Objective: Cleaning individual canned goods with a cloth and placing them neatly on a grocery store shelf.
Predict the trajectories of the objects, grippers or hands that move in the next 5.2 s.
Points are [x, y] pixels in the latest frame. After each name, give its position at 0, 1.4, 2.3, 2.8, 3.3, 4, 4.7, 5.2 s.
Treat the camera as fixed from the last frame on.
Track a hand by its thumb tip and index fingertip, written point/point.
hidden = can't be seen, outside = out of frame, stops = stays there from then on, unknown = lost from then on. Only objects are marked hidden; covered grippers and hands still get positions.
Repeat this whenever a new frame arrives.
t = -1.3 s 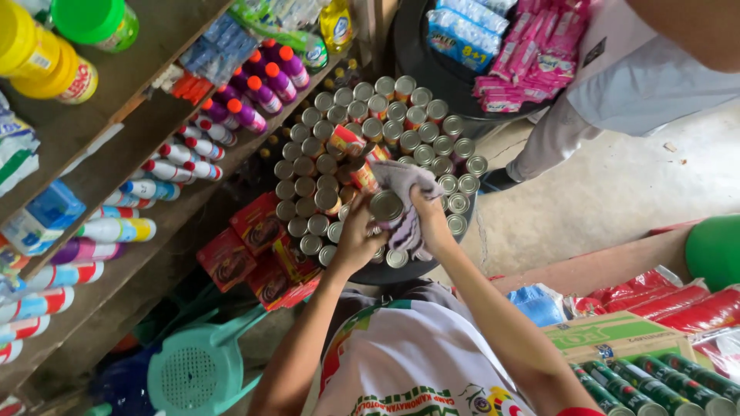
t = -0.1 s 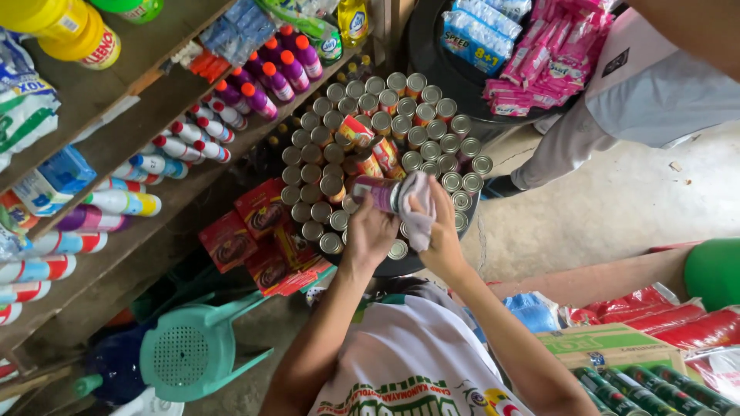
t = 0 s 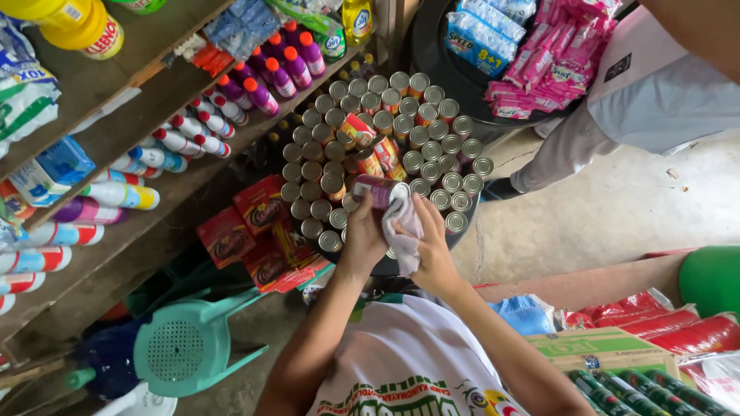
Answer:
pale lilac cloth: [404, 231] [384, 233] [400, 204] [405, 209] [397, 230] [429, 217] [399, 235] hidden
pink Bongga can: [379, 193] [371, 192] [378, 200] [383, 208] [375, 230] [367, 231] [270, 201] outside
left hand: [364, 192]/[387, 184] [365, 199]/[376, 181] [390, 213]/[384, 192] [394, 227]/[375, 192] [381, 245]/[367, 214] [361, 231]/[364, 220] [269, 231]/[255, 207] outside
right hand: [402, 252]/[392, 224] [393, 240]/[375, 208] [399, 209]/[392, 176] [401, 207]/[393, 192] [401, 247]/[393, 223] [388, 239]/[383, 216] [283, 218]/[273, 194] [9, 213]/outside

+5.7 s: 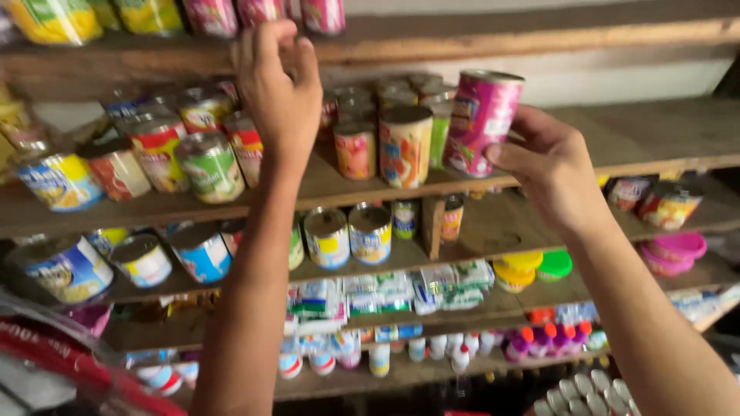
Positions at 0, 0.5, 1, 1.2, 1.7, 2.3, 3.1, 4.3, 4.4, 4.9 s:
pink Bongga can: [481, 122] outside outside outside outside outside hidden hidden hidden hidden
left hand: [305, 45]/[294, 35] [335, 29]/[297, 13] [334, 29]/[310, 20] [334, 28]/[310, 19] [335, 30]/[311, 20] [340, 34]/[312, 24] [320, 164]/[302, 143] outside outside outside
right hand: [493, 152]/[484, 112] outside outside outside outside outside [524, 214]/[522, 214] outside outside outside

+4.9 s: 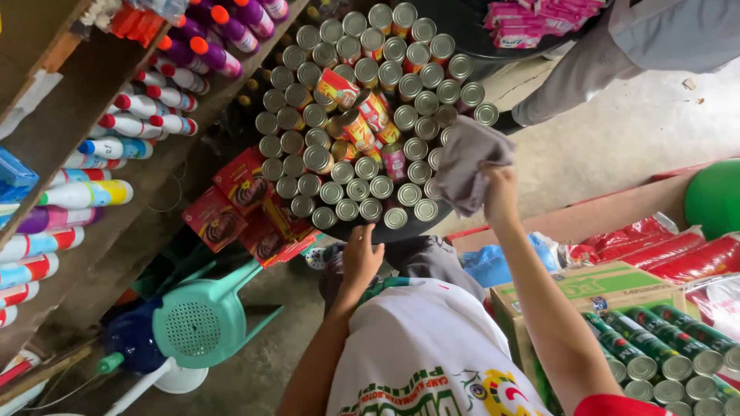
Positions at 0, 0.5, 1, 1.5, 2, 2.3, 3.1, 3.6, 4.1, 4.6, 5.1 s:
pale lilac cloth: [468, 162] [506, 215] [432, 198] [420, 186] [406, 212] [389, 255] [401, 208] [400, 217] [408, 231] [414, 210] [414, 190]
pink Bongga can: [395, 217] [396, 214] [409, 207] [409, 208] [398, 213] [388, 195] [393, 212] [399, 201] [405, 190] [405, 198] [405, 206]
left hand: [381, 243]/[372, 225] [401, 224]/[391, 202] [384, 204]/[392, 188] [390, 204]/[401, 188] [375, 204]/[399, 190] [363, 205]/[400, 198] [406, 223]/[402, 193] [403, 229]/[404, 198] [403, 229]/[403, 196] [406, 227]/[390, 192] [413, 228]/[395, 189]
right hand: [481, 170]/[475, 162] [530, 213]/[514, 195] [425, 219]/[427, 194] [409, 214]/[404, 180] [401, 236]/[394, 201] [400, 282]/[381, 258] [400, 239]/[387, 211] [406, 256]/[387, 228] [412, 261]/[399, 240] [428, 234]/[406, 208] [418, 204]/[403, 173]

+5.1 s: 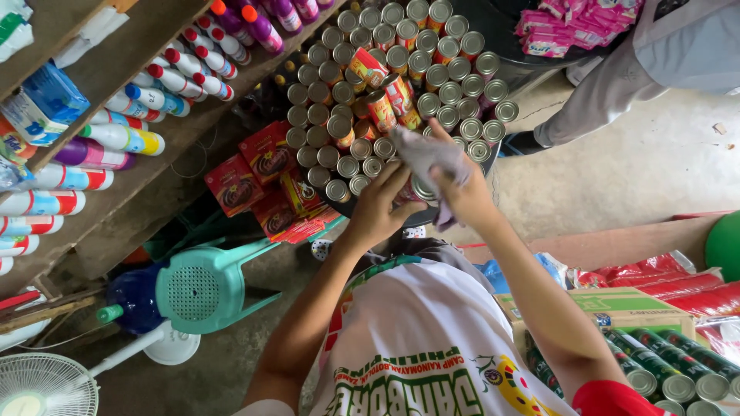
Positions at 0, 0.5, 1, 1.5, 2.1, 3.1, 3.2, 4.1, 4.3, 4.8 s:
pale lilac cloth: [430, 164] [421, 174] [412, 179] [411, 190] [425, 186] [436, 160] stops
pink Bongga can: [414, 190] [381, 164] [377, 164] [378, 162] [397, 171] [372, 178] [367, 176] [337, 184] [278, 161] [92, 136]
left hand: [422, 202]/[411, 161] [363, 167]/[383, 156] [355, 163]/[381, 157] [355, 160]/[383, 157] [376, 169]/[401, 165] [344, 176]/[367, 159] [337, 173]/[360, 153] [340, 184]/[321, 162] [248, 170]/[261, 151] [112, 191]/[90, 149]
right hand: [431, 178]/[422, 146] [413, 187]/[413, 163] [415, 221]/[410, 190] [418, 225]/[416, 202] [427, 229]/[422, 200] [415, 171]/[412, 153] [409, 165]/[405, 153] [349, 210]/[345, 173] [295, 191]/[293, 155] [104, 178]/[104, 132]

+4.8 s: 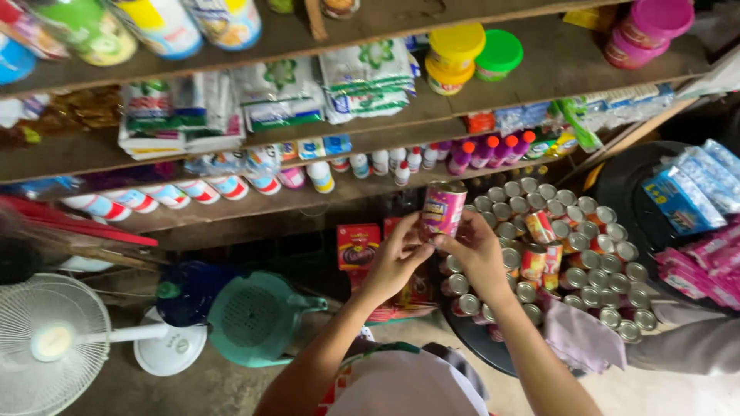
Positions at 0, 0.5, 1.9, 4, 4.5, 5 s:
pink Bongga can: [442, 211] [396, 156] hidden hidden hidden hidden
left hand: [430, 248]/[423, 214] [383, 199]/[375, 161] unknown
right hand: [437, 239]/[445, 212] [393, 192]/[403, 155] unknown

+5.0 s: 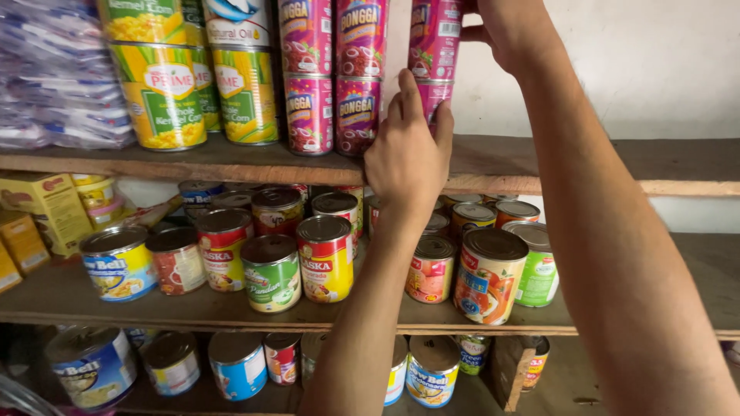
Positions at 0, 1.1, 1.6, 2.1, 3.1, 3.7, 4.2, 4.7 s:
pink Bongga can: [435, 38] [432, 51] [429, 46] [431, 63] [419, 33] [404, 46] stops
pink Bongga can: [434, 103] [425, 113] [420, 116] [423, 119] [409, 107] [399, 109] stops
left hand: [444, 104]/[397, 69] [429, 172]/[402, 153] [426, 176]/[403, 154] [430, 181]/[406, 154] [406, 189]/[369, 163] [403, 191]/[373, 164] [398, 193]/[370, 168] [389, 193]/[364, 169]
right hand: outside [428, 77]/[427, 66] [432, 79]/[419, 62] [428, 89]/[426, 75] [406, 81]/[406, 76] [393, 82]/[397, 83] [390, 83]/[393, 83] [392, 90]/[397, 87]

